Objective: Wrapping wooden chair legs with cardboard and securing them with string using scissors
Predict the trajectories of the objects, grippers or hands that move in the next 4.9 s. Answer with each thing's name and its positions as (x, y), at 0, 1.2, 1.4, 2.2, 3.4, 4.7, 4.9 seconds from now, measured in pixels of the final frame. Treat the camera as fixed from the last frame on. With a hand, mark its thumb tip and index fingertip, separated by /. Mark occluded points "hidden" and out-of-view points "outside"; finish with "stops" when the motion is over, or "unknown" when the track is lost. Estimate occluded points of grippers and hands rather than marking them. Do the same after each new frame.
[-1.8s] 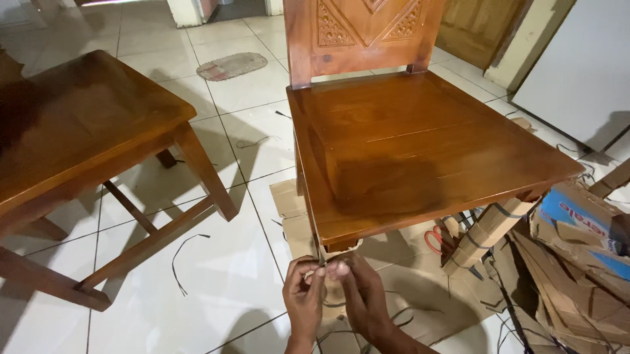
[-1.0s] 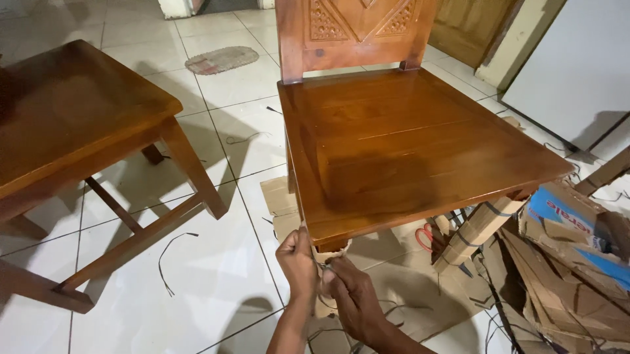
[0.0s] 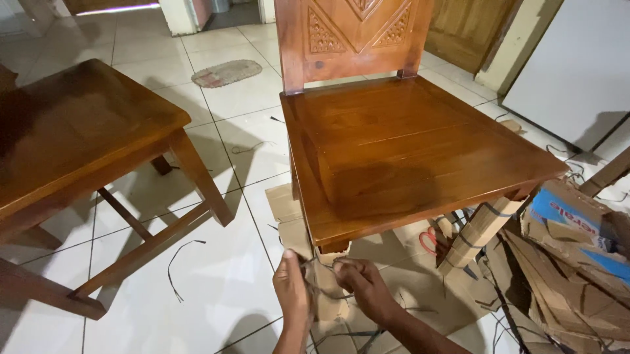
left hand: (289, 254)/(307, 269) (311, 273)/(316, 263) (318, 275)/(322, 266) (318, 268)/(320, 265) (315, 270)/(324, 265) (321, 281)/(320, 278) (319, 279)/(317, 276)
right hand: (337, 269)/(355, 283) (344, 265)/(359, 282) (344, 263)/(360, 281) (337, 281)/(333, 275) (341, 280)/(326, 276) (328, 274)/(323, 273) (336, 275)/(317, 271)

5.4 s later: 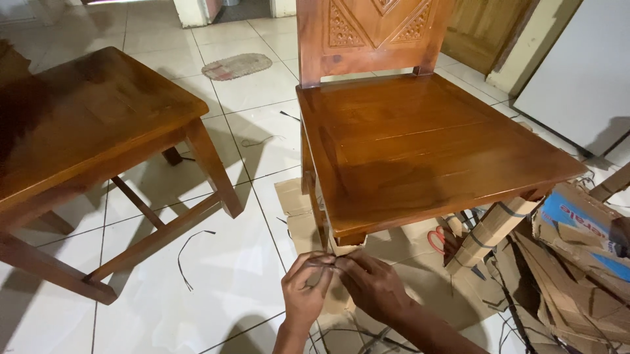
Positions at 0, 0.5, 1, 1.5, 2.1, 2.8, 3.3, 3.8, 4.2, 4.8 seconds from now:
black plastic string: (332, 264) (333, 260) (331, 260) (331, 258) (331, 256) (337, 262) (341, 265) (340, 266) (341, 272) (341, 279)
left hand: (333, 266)/(333, 258) (328, 265)/(330, 261) (323, 265)/(328, 261) (327, 266)/(328, 259) (327, 266)/(329, 257) (319, 252)/(324, 248) (331, 262)/(331, 253) (327, 256)/(328, 257) (327, 256)/(331, 256) (362, 287)/(379, 293)
right hand: (342, 269)/(337, 264) (344, 265)/(341, 263) (343, 268)/(340, 269) (342, 268)/(341, 268) (339, 267)/(337, 267) (360, 279)/(357, 279) (360, 276)/(358, 278) (362, 286)/(357, 283) (366, 306)/(360, 298) (395, 332)/(386, 320)

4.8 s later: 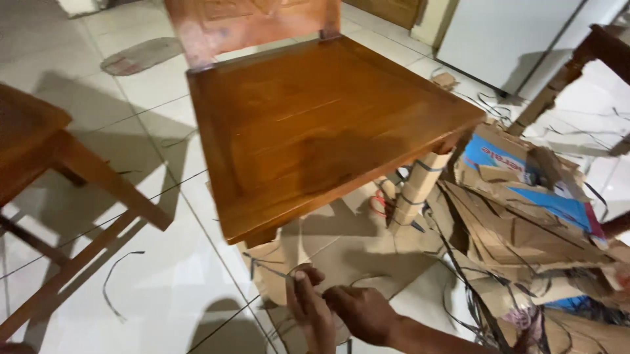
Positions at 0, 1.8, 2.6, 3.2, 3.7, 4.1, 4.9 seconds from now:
red-handled scissors: (380, 205) hidden (429, 207) (387, 279) (351, 309) (344, 314) (347, 305)
black plastic string: (276, 271) (264, 320) (388, 325) (254, 312) (272, 314) (285, 314) (275, 267)
left hand: (296, 275)/(315, 277) (370, 320)/(372, 308) (377, 312)/(379, 306) (361, 295)/(351, 297) (338, 331)/(335, 325) (325, 325)/(294, 319) (278, 284)/(282, 281)
right hand: (338, 309)/(327, 300) (408, 248)/(419, 247) (434, 237)/(429, 246) (372, 313)/(368, 319) (365, 310)/(354, 289) (359, 314)/(347, 305) (355, 317)/(346, 311)

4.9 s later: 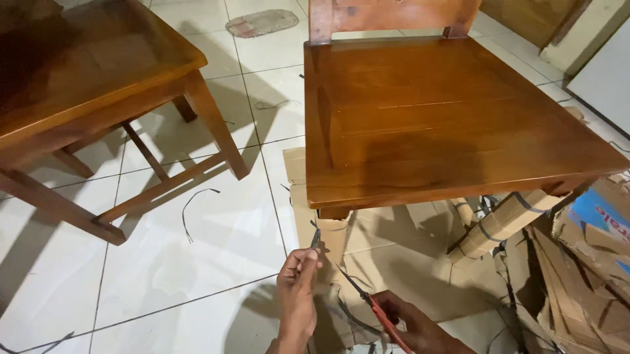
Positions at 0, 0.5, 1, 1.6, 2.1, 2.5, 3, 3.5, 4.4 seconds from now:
red-handled scissors: (372, 304) (349, 282) (338, 270) (343, 271) (343, 278) (387, 289) (392, 274) stops
long black plastic string: hidden hidden hidden hidden (356, 318) (356, 318) (356, 318) (375, 298) (377, 242)
left hand: (313, 256)/(318, 255) (309, 256)/(312, 252) (309, 255)/(313, 256) (310, 257)/(313, 258) (299, 263)/(303, 263) (298, 270)/(303, 269) (318, 274)/(318, 275) (340, 261)/(308, 240) (346, 250)/(324, 234)
right hand: (377, 319)/(369, 310) (360, 293)/(354, 289) (354, 281)/(350, 280) (358, 280)/(353, 278) (356, 286)/(350, 284) (398, 297)/(387, 286) (377, 295)/(364, 284) (385, 271)/(378, 276) (385, 239)/(379, 229)

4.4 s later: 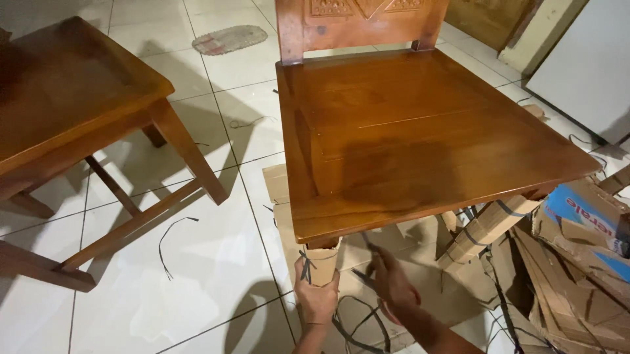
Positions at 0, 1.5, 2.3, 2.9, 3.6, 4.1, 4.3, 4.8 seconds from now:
long black plastic string: (368, 258) (346, 321) (322, 292) (319, 291) (313, 297) (307, 301) (305, 293) (305, 294)
left hand: (338, 271)/(313, 256) (311, 296)/(293, 275) (315, 294)/(320, 295) (320, 293)/(325, 294) (315, 305)/(318, 301) (312, 310)/(305, 291) (296, 296)/(297, 283) (305, 293)/(308, 293)
right hand: (376, 255)/(369, 244) (336, 258)/(335, 263) (331, 295)/(331, 299) (329, 312)/(326, 304) (319, 294)/(314, 288) (314, 292)/(315, 293) (315, 297)/(311, 297) (311, 306)/(308, 304)

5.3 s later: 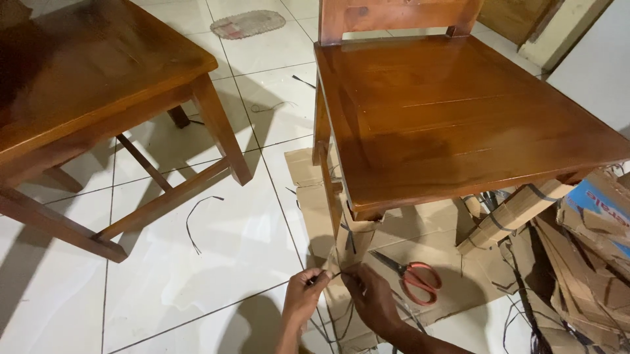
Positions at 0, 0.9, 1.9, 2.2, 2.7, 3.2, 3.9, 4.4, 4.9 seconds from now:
long black plastic string: (337, 274) (337, 267) (340, 280) (342, 278) (343, 284) (342, 278) (336, 302) (349, 293) (361, 286)
left hand: (330, 273)/(334, 275) (338, 286)/(337, 281) (333, 274)/(337, 278) (336, 276)/(335, 285) (353, 294)/(352, 288) (339, 282)/(343, 281) (319, 265)/(325, 265) (333, 267)/(338, 268) (331, 260)/(336, 259)
right hand: (344, 277)/(343, 277) (344, 273)/(343, 272) (348, 286)/(347, 289) (352, 278)/(354, 281) (350, 286)/(345, 284) (350, 288)/(344, 286) (356, 298)/(356, 298) (374, 282)/(367, 282) (382, 256)/(368, 254)

